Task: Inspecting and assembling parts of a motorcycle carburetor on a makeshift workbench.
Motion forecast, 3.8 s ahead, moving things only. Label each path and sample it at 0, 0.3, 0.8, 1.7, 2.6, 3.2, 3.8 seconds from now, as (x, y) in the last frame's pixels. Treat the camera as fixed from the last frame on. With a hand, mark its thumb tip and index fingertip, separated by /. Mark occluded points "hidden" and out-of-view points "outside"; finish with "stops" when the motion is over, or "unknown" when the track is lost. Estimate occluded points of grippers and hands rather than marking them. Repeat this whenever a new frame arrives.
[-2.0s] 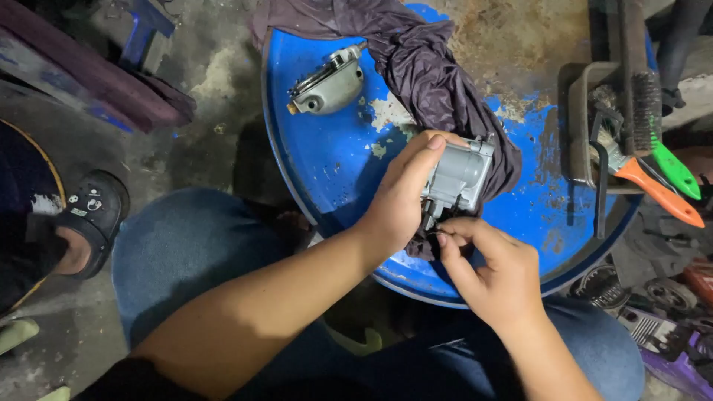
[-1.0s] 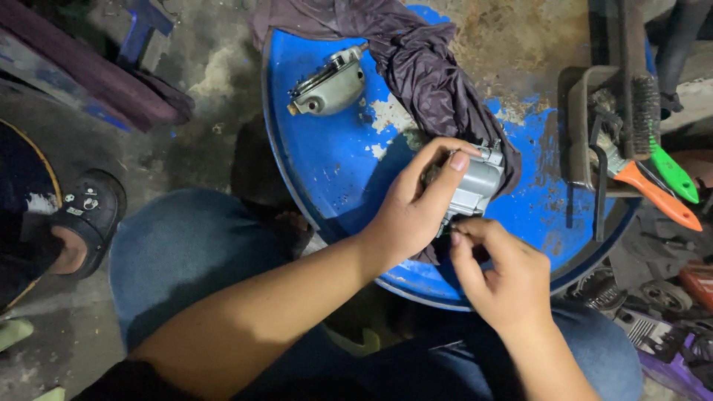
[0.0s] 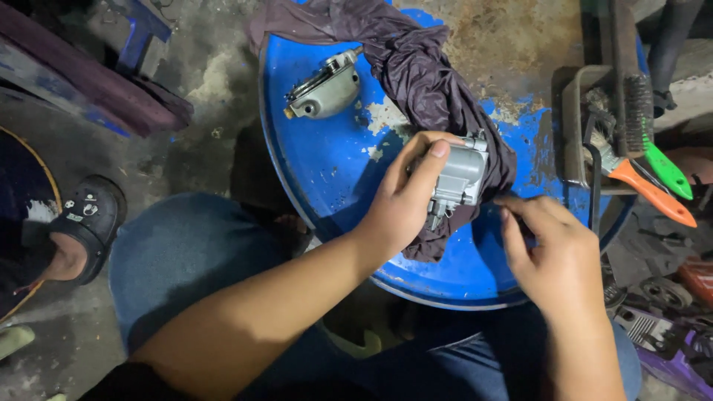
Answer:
grey metal carburetor body: (456, 177) (457, 164) (458, 162) (454, 160) (464, 163) (460, 166) (451, 166)
left hand: (443, 147)/(460, 154) (458, 164)/(462, 135) (466, 174)/(459, 134) (456, 167)/(451, 134) (467, 170)/(464, 131) (457, 157)/(460, 132) (447, 148)/(451, 128)
right hand: (508, 214)/(498, 203) (409, 273)/(424, 245) (474, 218)/(473, 208) (447, 219)/(442, 206) (448, 216)/(451, 215) (450, 219)/(451, 214) (442, 224)/(438, 221)

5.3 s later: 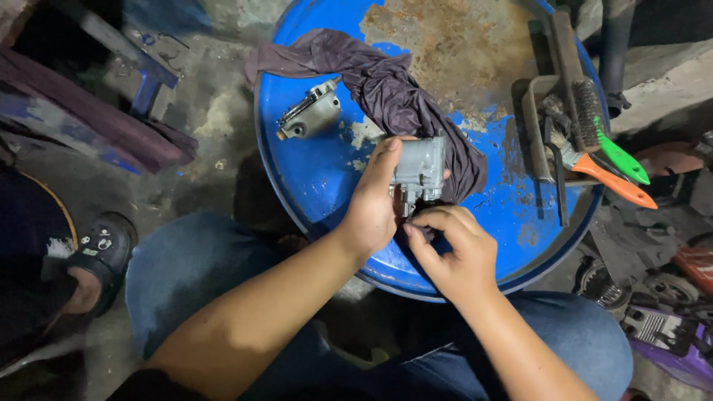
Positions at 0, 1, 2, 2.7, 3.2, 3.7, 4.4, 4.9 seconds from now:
purple cloth rag: (396, 102) (394, 102) (401, 103) (402, 98) (404, 95) (401, 94) (403, 94) (402, 89)
left hand: (416, 145)/(433, 139) (405, 144)/(419, 149) (407, 147)/(422, 153) (406, 154)/(414, 151) (410, 143)/(419, 148) stops

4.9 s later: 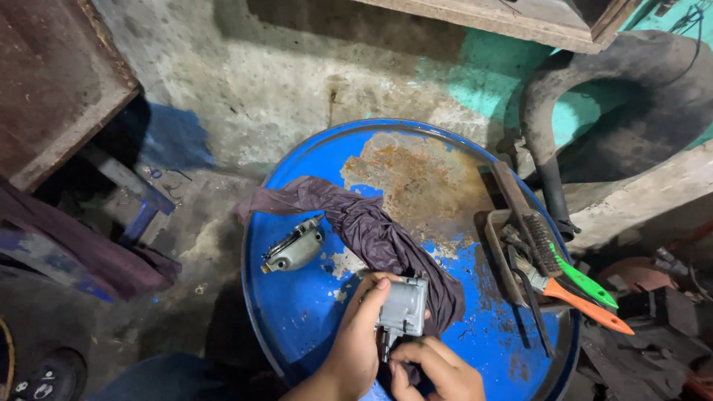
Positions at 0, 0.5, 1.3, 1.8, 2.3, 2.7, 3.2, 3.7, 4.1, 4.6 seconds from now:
right hand: (394, 358)/(390, 362) (398, 363)/(390, 361) (405, 365)/(392, 362) (397, 358)/(393, 353) (396, 362)/(389, 360) (388, 363)/(386, 357) (392, 375)/(393, 355) (398, 366)/(396, 358) (397, 370)/(393, 360) (392, 367)/(390, 363)

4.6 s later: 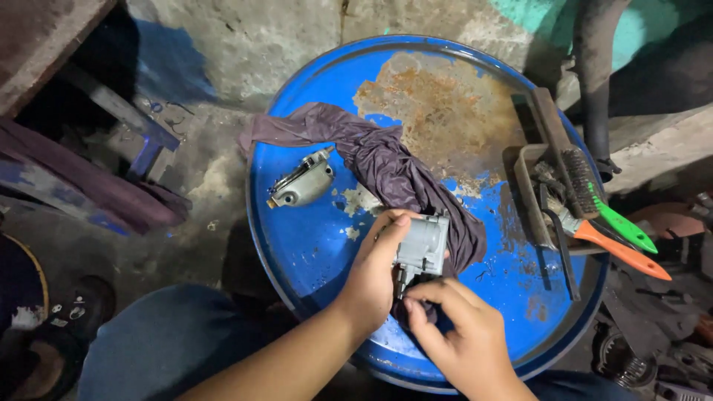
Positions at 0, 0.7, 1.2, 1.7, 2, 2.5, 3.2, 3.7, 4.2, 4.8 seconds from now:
left hand: (406, 219)/(417, 223) (408, 219)/(420, 222) (410, 223)/(421, 226) (413, 223)/(423, 225) (420, 223)/(429, 227) (414, 222)/(422, 225) stops
right hand: (410, 303)/(408, 300) (418, 301)/(416, 294) (418, 306)/(415, 303) (427, 295)/(424, 292) (417, 304)/(415, 298) (422, 303)/(413, 303) (411, 309)/(410, 309) (422, 302)/(416, 302) (422, 296)/(418, 295) (411, 309)/(411, 311)

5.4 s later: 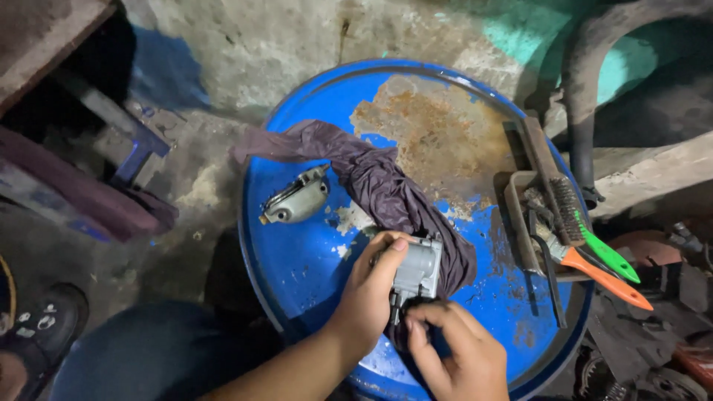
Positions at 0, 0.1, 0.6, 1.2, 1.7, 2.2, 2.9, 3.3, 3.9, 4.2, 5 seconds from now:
grey metal carburetor body: (414, 271) (415, 271) (417, 273) (425, 277) (417, 281) (431, 301) (437, 305) (439, 312) (447, 329) (434, 332) (435, 284)
left hand: (401, 245)/(413, 249) (402, 246)/(413, 251) (406, 248)/(417, 252) (422, 261)/(430, 260) (411, 267)/(419, 260) (450, 331)/(441, 289) (454, 335)/(449, 294) (459, 344)/(456, 301) (463, 370)/(471, 333) (442, 380)/(463, 343) (402, 261)/(406, 234)
right hand: (412, 323)/(409, 318) (404, 326)/(401, 326) (457, 299)/(457, 294) (447, 306)/(448, 305) (485, 282)/(481, 284) (532, 272)/(529, 271) (508, 285)/(503, 283) (486, 292)/(484, 292) (534, 276)/(528, 281) (482, 290)/(472, 289) (470, 294)/(457, 287)

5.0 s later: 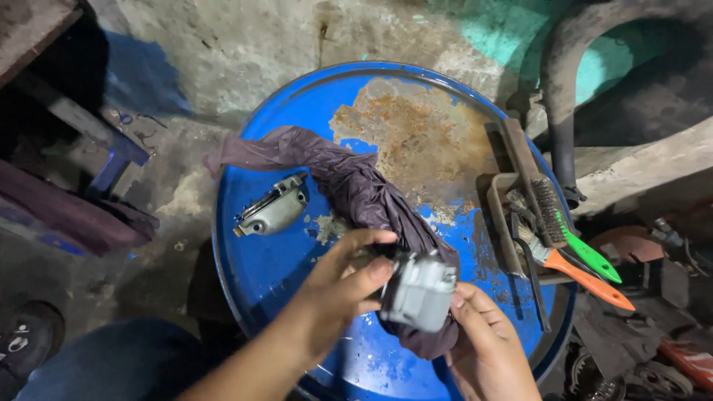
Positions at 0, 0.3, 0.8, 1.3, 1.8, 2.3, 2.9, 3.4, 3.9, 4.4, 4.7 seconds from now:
grey metal carburetor body: (419, 291) (423, 271) (381, 259) (385, 263) (372, 261) (379, 260) (369, 256) (366, 265) (353, 281) (378, 273) (377, 275)
small thin wire spring: hidden hidden hidden hidden hidden hidden hidden hidden hidden (447, 313) (427, 329)
left hand: (383, 270)/(388, 240) (430, 316)/(407, 252) (405, 279)/(381, 230) (416, 290)/(385, 237) (403, 279)/(370, 236) (406, 279)/(382, 233) (396, 269)/(374, 229) (386, 285)/(365, 237) (370, 300)/(346, 237) (401, 298)/(382, 249) (400, 292)/(380, 247)
right hand: (455, 299)/(442, 292) (455, 302)/(448, 299) (433, 316)/(446, 280) (418, 317)/(417, 309) (406, 326)/(397, 305) (413, 321)/(407, 307) (423, 322)/(414, 308) (416, 336)/(406, 313) (472, 312)/(482, 301) (455, 317)/(462, 314) (438, 333)/(443, 335)

